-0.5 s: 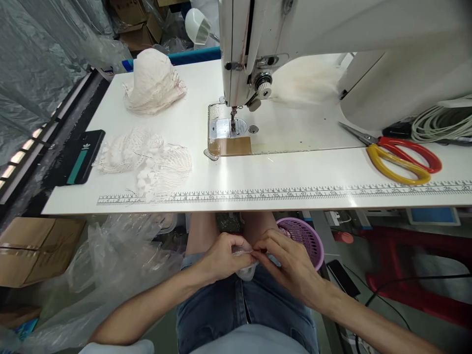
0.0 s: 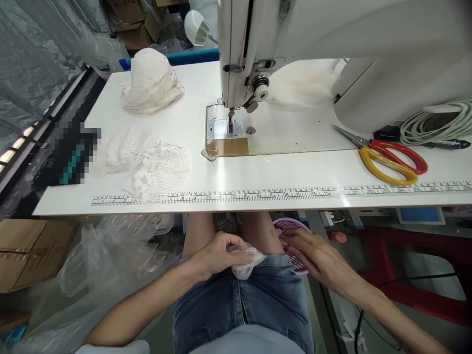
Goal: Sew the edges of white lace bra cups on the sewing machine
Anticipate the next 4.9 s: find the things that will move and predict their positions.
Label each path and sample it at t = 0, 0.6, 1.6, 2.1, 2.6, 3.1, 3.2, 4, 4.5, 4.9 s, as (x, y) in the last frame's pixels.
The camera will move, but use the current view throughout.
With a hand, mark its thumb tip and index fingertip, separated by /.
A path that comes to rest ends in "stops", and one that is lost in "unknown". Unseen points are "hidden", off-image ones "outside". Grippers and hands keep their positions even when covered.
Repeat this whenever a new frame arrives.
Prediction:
white lace bra cup with sheer mesh: (246, 262) (251, 264) (245, 262) (247, 263) (248, 262) (250, 266) (251, 267) (241, 268) (244, 264) (237, 241)
left hand: (259, 259)/(248, 261) (256, 263)/(249, 261) (254, 259)/(245, 258) (253, 261)/(245, 261) (253, 262)/(248, 260) (252, 269)/(248, 268) (252, 269)/(246, 269) (233, 285)/(234, 278) (243, 268)/(237, 266) (242, 238)/(229, 236)
right hand: (299, 248)/(284, 240) (257, 261)/(260, 270) (258, 259)/(256, 262) (256, 252)/(259, 259) (253, 251)/(261, 256) (251, 254)/(258, 262) (251, 256)/(259, 265) (250, 262)/(253, 266) (245, 255)/(254, 261) (245, 224)/(257, 232)

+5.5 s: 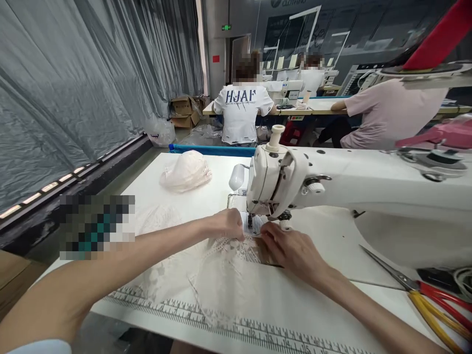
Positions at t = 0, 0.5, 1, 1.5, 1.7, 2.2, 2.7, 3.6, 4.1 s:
white lace bra cup with sheer mesh: (227, 275) (226, 274) (231, 252) (237, 253) (237, 251) (238, 252) (237, 250) (242, 248) (244, 240)
left hand: (243, 241)/(237, 239) (245, 242)/(238, 238) (229, 212)/(232, 213) (240, 230)/(251, 229) (241, 227)/(251, 227) (238, 232)/(250, 228) (237, 229)/(250, 225) (246, 236)/(250, 240) (249, 241)/(251, 232)
right hand: (265, 236)/(262, 238) (267, 249)/(251, 246) (265, 251)/(248, 246) (262, 246)/(251, 241) (263, 244)/(251, 236) (261, 250)/(251, 244) (259, 246)/(251, 237) (259, 247)/(251, 236) (264, 238)/(257, 232)

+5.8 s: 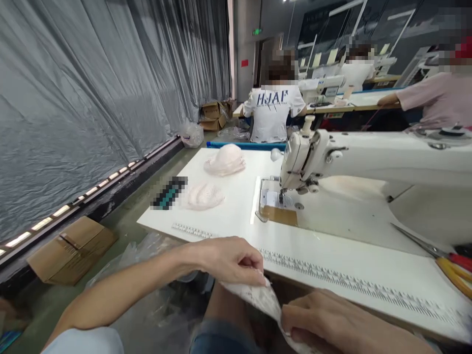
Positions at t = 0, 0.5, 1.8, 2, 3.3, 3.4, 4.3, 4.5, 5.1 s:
white lace bra cup with sheer mesh: (257, 297) outside (277, 349) outside outside outside stops
white floral lace cup piece: (293, 334) outside outside outside outside outside outside outside outside
left hand: (265, 281)/(253, 283) (300, 316)/(292, 328) (275, 348)/(277, 353) (271, 350)/outside outside outside outside outside outside/(266, 353)
right hand: (296, 336)/(304, 353) (296, 318)/(300, 328) (286, 353)/outside outside outside outside outside outside outside

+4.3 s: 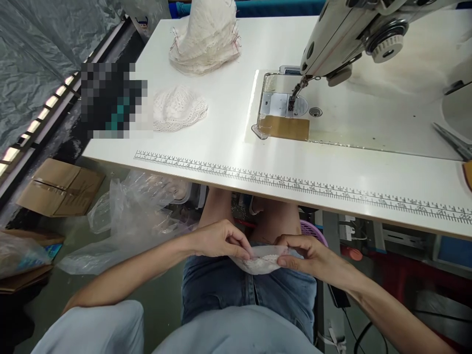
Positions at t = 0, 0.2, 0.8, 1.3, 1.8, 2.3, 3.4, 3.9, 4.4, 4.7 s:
white lace bra cup with sheer mesh: (260, 261) (260, 260) (260, 259) (257, 257) (254, 259) (251, 258) (249, 256) (250, 256) (252, 256) (254, 254)
white floral lace cup piece: (262, 264) (261, 263) (262, 262) (259, 260) (255, 262) (253, 261) (251, 259) (252, 259) (253, 259) (255, 257)
left hand: (253, 259)/(255, 260) (251, 262)/(258, 253) (242, 267)/(253, 253) (238, 258)/(252, 246) (257, 276)/(252, 261) (251, 269)/(242, 262) (253, 259)/(244, 258) (251, 256)/(245, 257) (253, 260)/(248, 258) (251, 263)/(247, 260)
right hand: (276, 261)/(277, 263) (278, 258)/(280, 262) (277, 257)/(279, 261) (276, 257)/(280, 260) (258, 262)/(265, 263) (258, 261)/(255, 260) (254, 260)/(254, 261) (255, 261)/(256, 260) (256, 257)/(259, 262) (259, 263)/(259, 264)

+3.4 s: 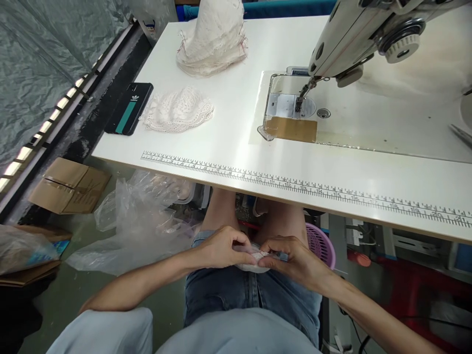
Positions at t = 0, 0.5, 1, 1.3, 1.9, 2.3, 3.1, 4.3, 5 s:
left hand: (258, 262)/(249, 260) (255, 258)/(249, 259) (258, 262)/(252, 260) (255, 266)/(252, 262) (249, 267)/(248, 264) (259, 265)/(260, 262) (258, 266)/(259, 260) (243, 267)/(247, 258) (241, 263)/(244, 253)
right hand: (258, 262)/(258, 264) (260, 264)/(260, 263) (261, 260)/(264, 265) (264, 266)/(264, 267) (267, 261)/(268, 264) (264, 264)/(265, 265) (265, 250)/(265, 264) (267, 258)/(270, 263) (264, 256)/(267, 260)

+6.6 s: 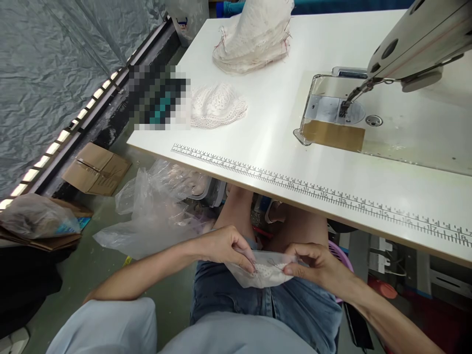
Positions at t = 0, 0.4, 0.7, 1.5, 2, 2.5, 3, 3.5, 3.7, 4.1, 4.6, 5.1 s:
white lace bra cup with sheer mesh: (264, 269) (261, 268) (260, 267) (265, 268) (267, 275) (402, 223) (456, 96) (356, 153) (359, 147) (353, 138) (345, 121) (345, 121)
white floral lace cup piece: (266, 272) (264, 272) (262, 271) (264, 270) (262, 273) (394, 190) outside outside outside outside outside outside
left hand: (259, 276)/(260, 269) (255, 271)/(257, 263) (257, 263)/(259, 258) (260, 263)/(261, 258) (264, 270)/(262, 264) (369, 234)/(334, 211) unknown
right hand: (283, 270)/(284, 272) (281, 265)/(282, 268) (280, 258)/(281, 262) (286, 252)/(284, 264) (281, 265)/(279, 263) outside (438, 147)/(370, 132) (370, 187)/(350, 196) (366, 190)/(344, 194) (454, 194)/(430, 188) outside outside

